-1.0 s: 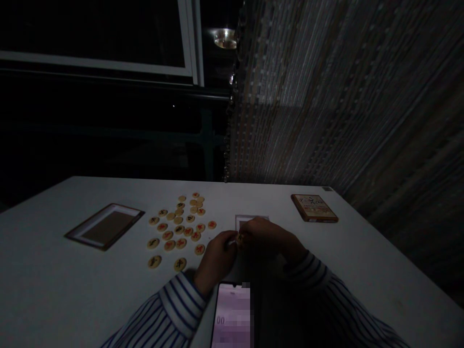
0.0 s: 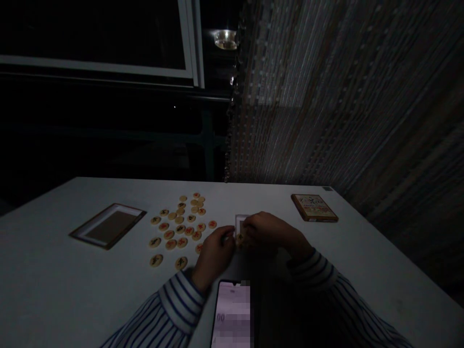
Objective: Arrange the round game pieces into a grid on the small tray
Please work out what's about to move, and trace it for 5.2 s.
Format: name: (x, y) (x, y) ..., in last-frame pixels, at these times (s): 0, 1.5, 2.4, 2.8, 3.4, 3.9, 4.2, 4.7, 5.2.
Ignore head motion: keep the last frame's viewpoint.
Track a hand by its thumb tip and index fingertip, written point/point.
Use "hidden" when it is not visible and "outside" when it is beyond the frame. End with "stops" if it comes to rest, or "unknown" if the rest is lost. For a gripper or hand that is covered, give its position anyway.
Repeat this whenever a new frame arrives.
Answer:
round wooden game piece with black character: (156, 260) (156, 260) (156, 260) (155, 259) (156, 260) (155, 250) (157, 245) (158, 242) (168, 236)
left hand: (233, 236)/(236, 228) (145, 236)/(147, 237) (152, 251)/(158, 251) (159, 260)/(160, 252) (160, 262)/(161, 253) (160, 253)/(164, 245) (161, 249)/(164, 241) (162, 246)/(163, 236) (171, 242)/(168, 228)
right hand: (249, 230)/(248, 233) (227, 231)/(223, 227) (176, 249)/(178, 249) (177, 251)/(177, 248) (175, 253)/(175, 249) (175, 254)/(175, 250) (175, 253)/(176, 251) (178, 249)/(177, 251) (184, 232)/(184, 237)

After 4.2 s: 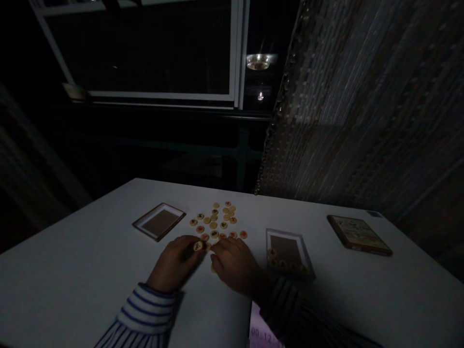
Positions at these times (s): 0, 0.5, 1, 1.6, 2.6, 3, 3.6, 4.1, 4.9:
round wooden game piece with black character: (198, 246) (199, 243) (208, 239) (223, 235) (251, 228) (257, 234) (260, 237) (265, 235) (266, 237)
left hand: (202, 250)/(203, 243) (202, 247)/(202, 238) (210, 245)/(207, 232) (226, 241)/(223, 231) (253, 235)/(251, 224) (258, 240)/(257, 230) (261, 243)/(258, 233) (265, 239)/(258, 234) (266, 240)/(264, 235)
right hand: (214, 255)/(213, 254) (217, 253)/(214, 254) (224, 238)/(222, 242) (236, 233)/(233, 237) (265, 221)/(258, 220) (266, 228)/(261, 228) (268, 232)/(260, 231) (273, 233)/(263, 228) (271, 237)/(265, 235)

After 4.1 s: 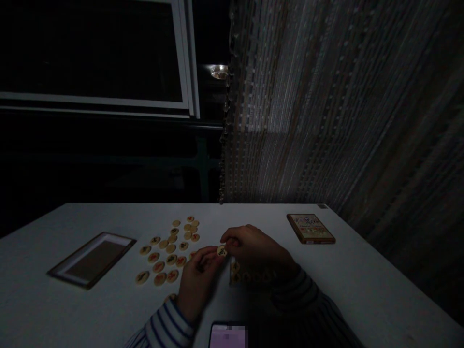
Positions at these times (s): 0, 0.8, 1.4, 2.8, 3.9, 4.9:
round wooden game piece with black character: (223, 250) (224, 253) (224, 254) (222, 251) (244, 259) (243, 263)
left hand: (223, 256)/(218, 250) (223, 256)/(223, 250) (221, 255)/(223, 251) (219, 252)/(221, 248) (227, 269)/(229, 260) (228, 271)/(231, 262)
right hand: (230, 247)/(220, 243) (229, 251)/(224, 250) (229, 252)/(224, 251) (222, 255)/(223, 251) (243, 261)/(247, 257) (242, 266)/(245, 261)

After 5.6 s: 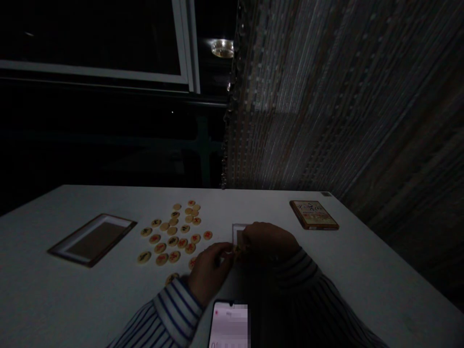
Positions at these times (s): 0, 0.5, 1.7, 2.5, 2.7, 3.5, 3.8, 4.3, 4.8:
round wooden game piece with black character: (144, 257) (144, 257) hidden hidden hidden (145, 252) (141, 246) (148, 240) (154, 242)
left hand: (231, 254)/(234, 248) (229, 252)/(232, 245) (192, 230)/(193, 229) (143, 243)/(146, 243) (147, 252)/(149, 246) (147, 257)/(151, 248) (148, 247)/(151, 240) (159, 242)/(159, 233) (167, 245)/(166, 235)
right hand: (245, 248)/(247, 243) (255, 229)/(254, 230) (250, 225)/(244, 222) (203, 225)/(202, 222) (177, 240)/(180, 241) (175, 254)/(170, 247) (177, 252)/(171, 246) (179, 249)/(176, 247) (192, 227)/(187, 222)

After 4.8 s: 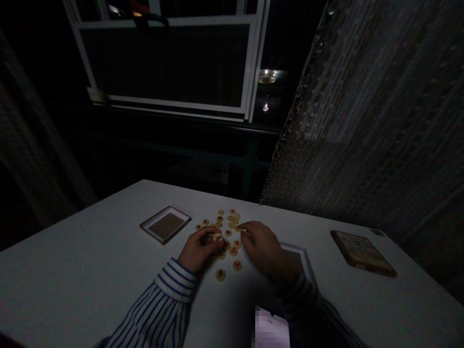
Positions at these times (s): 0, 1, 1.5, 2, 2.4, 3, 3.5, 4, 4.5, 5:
round wooden game piece with black character: (218, 237) (244, 242) (266, 234) (268, 239) (276, 243) (277, 244) (278, 244) (286, 246) (298, 263) (295, 268)
left hand: (225, 242)/(221, 234) (246, 239)/(242, 240) (266, 230)/(261, 230) (266, 238)/(263, 234) (273, 243)/(272, 238) (274, 245)/(273, 240) (274, 247)/(273, 241) (275, 251)/(272, 246) (272, 263)/(271, 255) (272, 266)/(272, 257)
right hand: (244, 232)/(238, 228) (277, 235)/(270, 228) (285, 232)/(278, 225) (284, 235)/(277, 229) (284, 246)/(274, 240) (283, 251)/(275, 241) (282, 251)/(275, 242) (289, 251)/(284, 246) (305, 266)/(299, 264) (302, 270)/(297, 266)

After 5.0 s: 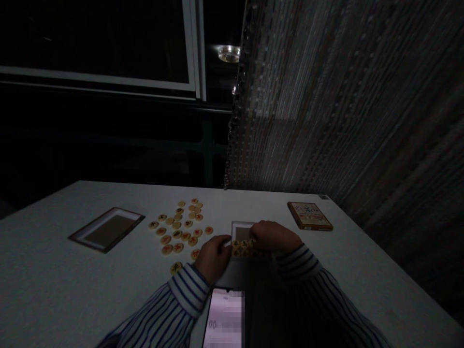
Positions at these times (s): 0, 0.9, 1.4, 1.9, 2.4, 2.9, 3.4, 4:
right hand: (258, 243)/(255, 240) (261, 244)/(255, 242) (261, 245)/(255, 242) (257, 243)/(249, 241) (257, 236)/(250, 234) (260, 228)/(256, 229) stops

